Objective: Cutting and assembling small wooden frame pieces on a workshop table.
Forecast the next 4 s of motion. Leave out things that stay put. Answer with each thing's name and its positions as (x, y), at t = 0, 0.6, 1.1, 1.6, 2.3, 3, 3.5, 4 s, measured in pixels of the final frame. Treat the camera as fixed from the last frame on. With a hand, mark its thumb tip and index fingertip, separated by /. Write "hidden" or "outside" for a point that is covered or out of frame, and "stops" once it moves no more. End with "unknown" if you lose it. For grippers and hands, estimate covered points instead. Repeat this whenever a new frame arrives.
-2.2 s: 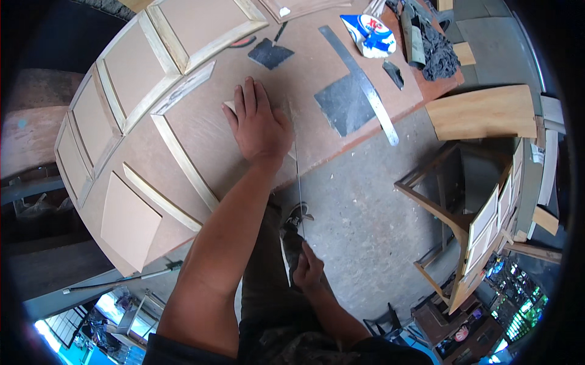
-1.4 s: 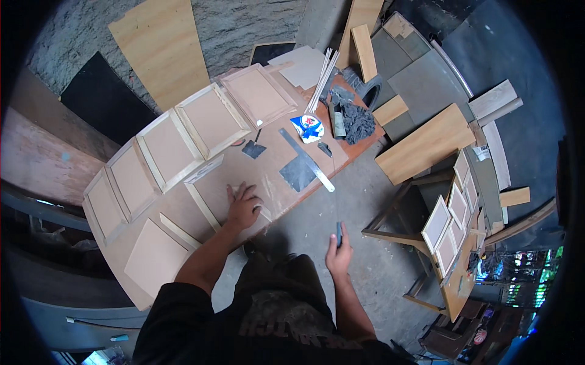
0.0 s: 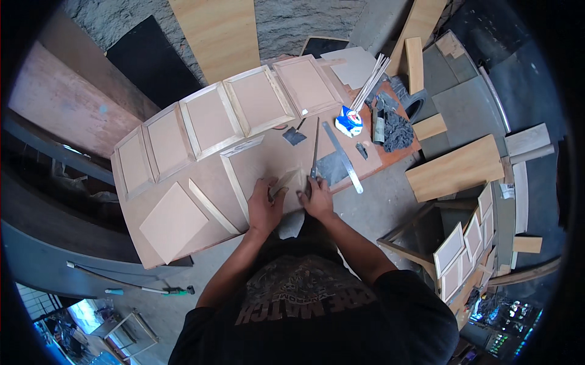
narrow hand saw: (315, 153) (301, 175) stops
short mitred wooden strip: (282, 182) (292, 209) (284, 209) (269, 219) (301, 207) (294, 215) (353, 213) hidden
left hand: (283, 191)/(274, 182) (281, 218)/(278, 207) (277, 220)/(276, 203) (268, 231)/(262, 207) (282, 224)/(284, 212) (258, 229)/(269, 219) (247, 213)/(241, 216) (232, 215)/(218, 215)
right hand: (300, 192)/(309, 175) (296, 218)/(302, 191) (292, 224)/(295, 212) (284, 221)/(290, 197) (315, 187)/(315, 188) (329, 192)/(329, 187) (369, 195)/(363, 192) (376, 237)/(375, 238)

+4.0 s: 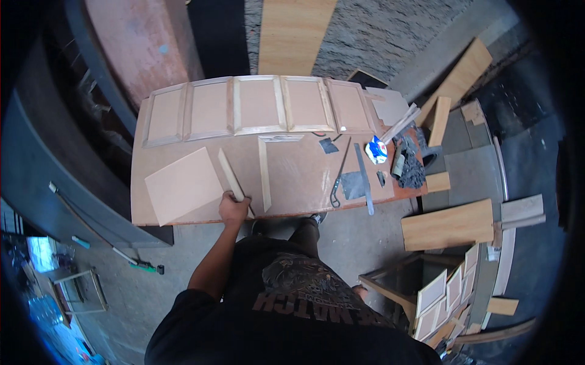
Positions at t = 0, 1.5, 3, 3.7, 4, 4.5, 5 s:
short mitred wooden strip: hidden (325, 186) (312, 188) (312, 190) (320, 190) (306, 202) (296, 212)
long mitred wooden strip: (230, 175) (313, 170) (307, 165) (307, 165) stops
left hand: (249, 199)/(233, 194) (258, 187)/(258, 185) unknown
right hand: (370, 264)/(368, 265) (312, 193)/(318, 189) (304, 194)/(312, 184) (303, 194)/(312, 185) (311, 187)/(317, 184) (334, 194)/(316, 196) (306, 206)/(302, 209)

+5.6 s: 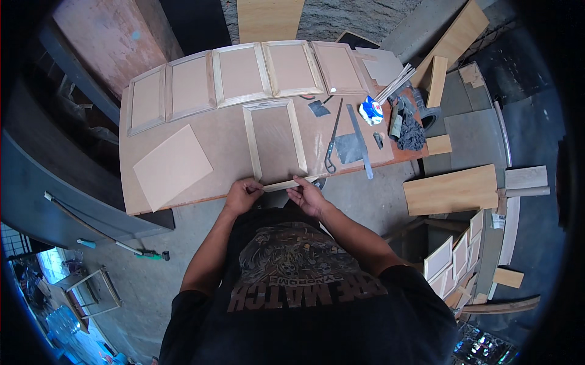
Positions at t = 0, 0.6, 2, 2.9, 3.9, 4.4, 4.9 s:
short mitred wooden strip: (288, 184) (284, 179) (286, 177) (290, 176) (280, 177) stops
left hand: (260, 191)/(261, 191) (260, 190)/(255, 180) (260, 188)/(250, 165) (278, 184)/(279, 173) (265, 188)/(253, 155) (258, 188)/(258, 163) (259, 188)/(260, 165)
right hand: (294, 176)/(293, 182) (292, 178)/(292, 179) (302, 180)/(305, 181) (310, 164)/(295, 160) (306, 175)/(297, 161) (294, 183)/(289, 172) (295, 179)/(289, 170)

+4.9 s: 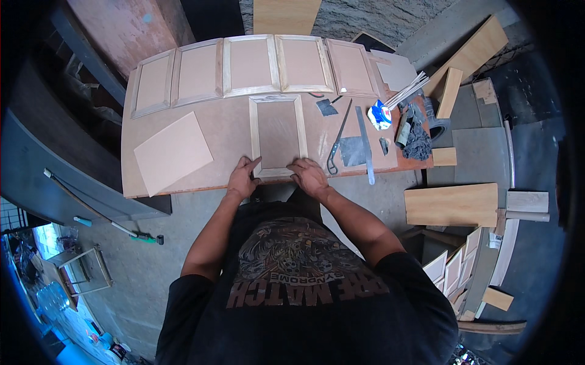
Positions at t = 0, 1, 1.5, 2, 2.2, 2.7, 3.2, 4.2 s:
left hand: (257, 182)/(260, 159) (259, 181)/(262, 160) (260, 182)/(262, 161) (259, 181)/(262, 160) (259, 181)/(262, 160) (261, 180)/(262, 159) (263, 171)/(262, 158) (259, 167)/(259, 157)
right hand: (295, 176)/(289, 167) (313, 174)/(300, 160) stops

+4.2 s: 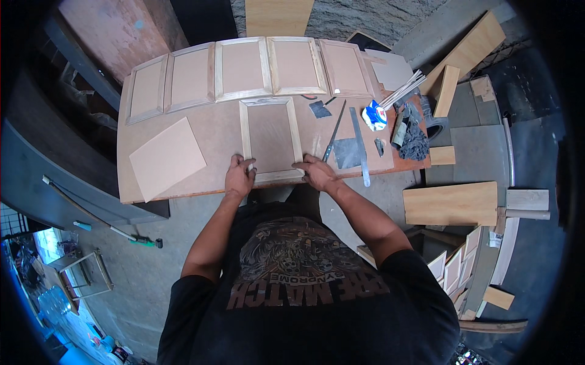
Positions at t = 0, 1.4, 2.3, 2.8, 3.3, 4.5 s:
left hand: (254, 171)/(253, 160) (253, 187)/(257, 162) stops

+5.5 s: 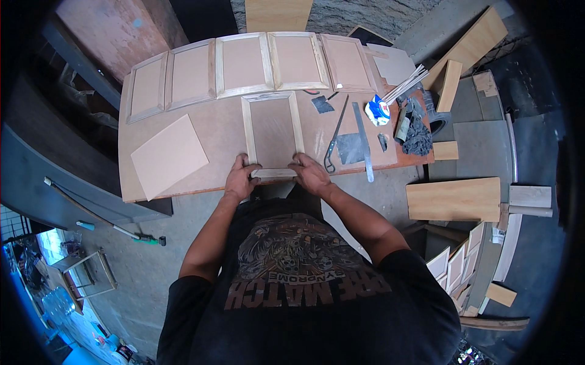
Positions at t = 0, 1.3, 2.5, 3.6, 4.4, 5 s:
short mitred wooden strip: (275, 172) (292, 162) (284, 171) (279, 172) stops
left hand: (256, 180)/(259, 167) (274, 187)/(279, 176) (257, 175)/(254, 173) (254, 182)/(248, 174) stops
right hand: (298, 177)/(290, 167) (292, 158)/(292, 165) (297, 176)/(305, 164) (300, 177)/(306, 159) stops

